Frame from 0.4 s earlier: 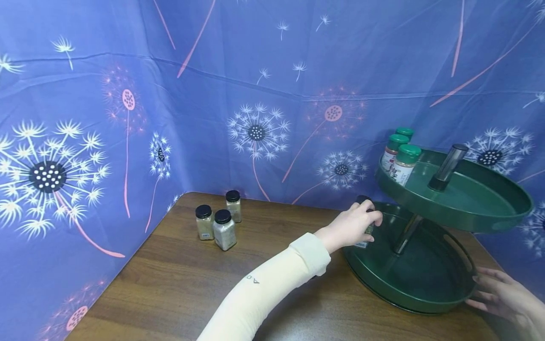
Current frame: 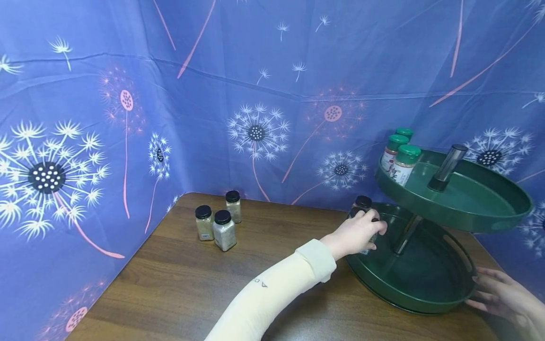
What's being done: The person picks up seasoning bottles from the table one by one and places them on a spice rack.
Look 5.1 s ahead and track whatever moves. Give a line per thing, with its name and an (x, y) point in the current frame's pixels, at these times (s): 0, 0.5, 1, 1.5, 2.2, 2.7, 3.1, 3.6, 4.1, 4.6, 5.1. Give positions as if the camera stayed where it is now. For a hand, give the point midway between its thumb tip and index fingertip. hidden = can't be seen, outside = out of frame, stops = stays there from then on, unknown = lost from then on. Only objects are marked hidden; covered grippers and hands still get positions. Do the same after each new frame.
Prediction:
left hand: (388, 244) (389, 250) (390, 253) (392, 250) (389, 242) (380, 241) (361, 235) (334, 227) (303, 223) (273, 222) (251, 223)

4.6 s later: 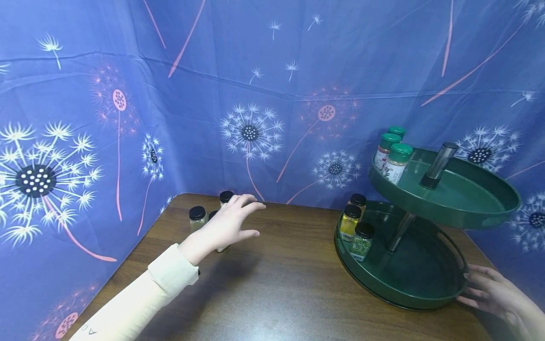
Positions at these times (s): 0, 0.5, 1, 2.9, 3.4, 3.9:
black-capped jar of white seasoning: (217, 231) (217, 231) (217, 231) (224, 234) (225, 234) (229, 237)
left hand: (267, 222) (246, 223) (241, 228) (234, 233) (235, 233) (239, 234)

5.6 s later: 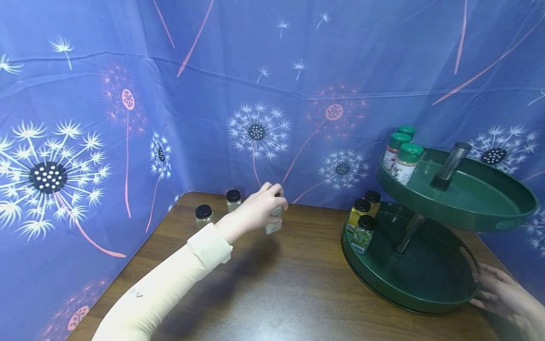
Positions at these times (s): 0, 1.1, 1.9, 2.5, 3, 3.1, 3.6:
black-capped jar of white seasoning: (273, 216) (320, 210) (353, 217) (367, 228) (373, 239) (373, 243) (375, 251)
left hand: (288, 218) (337, 212) (374, 220) (388, 233) (395, 245) (396, 250) (396, 260)

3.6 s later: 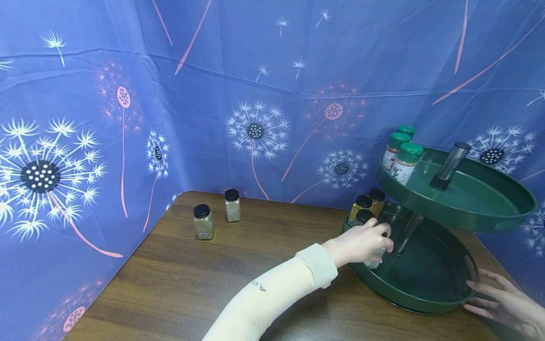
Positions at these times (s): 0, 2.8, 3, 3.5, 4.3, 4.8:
black-capped jar of white seasoning: (375, 251) (363, 242) stops
left hand: (395, 260) (354, 243) (344, 239) (321, 232) (278, 218) (252, 215)
right hand: (491, 276) (482, 260) (482, 258) (485, 267) (488, 269) (486, 276)

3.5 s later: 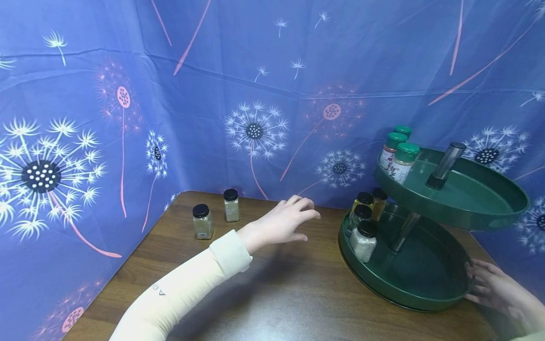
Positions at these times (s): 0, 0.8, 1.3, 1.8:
left hand: (320, 231) (278, 218) (252, 214) (232, 214)
right hand: (480, 265) (483, 266) (481, 273) (485, 279)

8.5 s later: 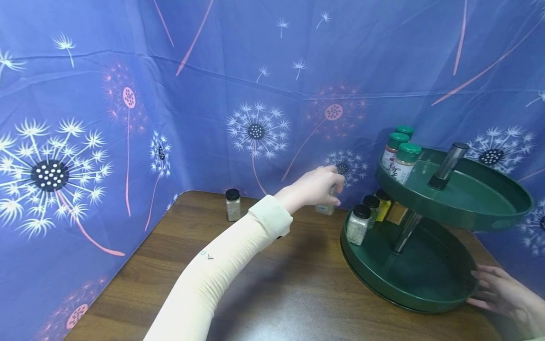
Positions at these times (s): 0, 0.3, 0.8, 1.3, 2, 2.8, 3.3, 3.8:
black-capped jar of tan seasoning: (326, 200) (336, 203) (348, 214) (361, 230) (367, 246) (366, 249) (366, 248) (365, 244)
left hand: (346, 201) (355, 205) (369, 216) (384, 233) (389, 251) (385, 256) (390, 251) (376, 240)

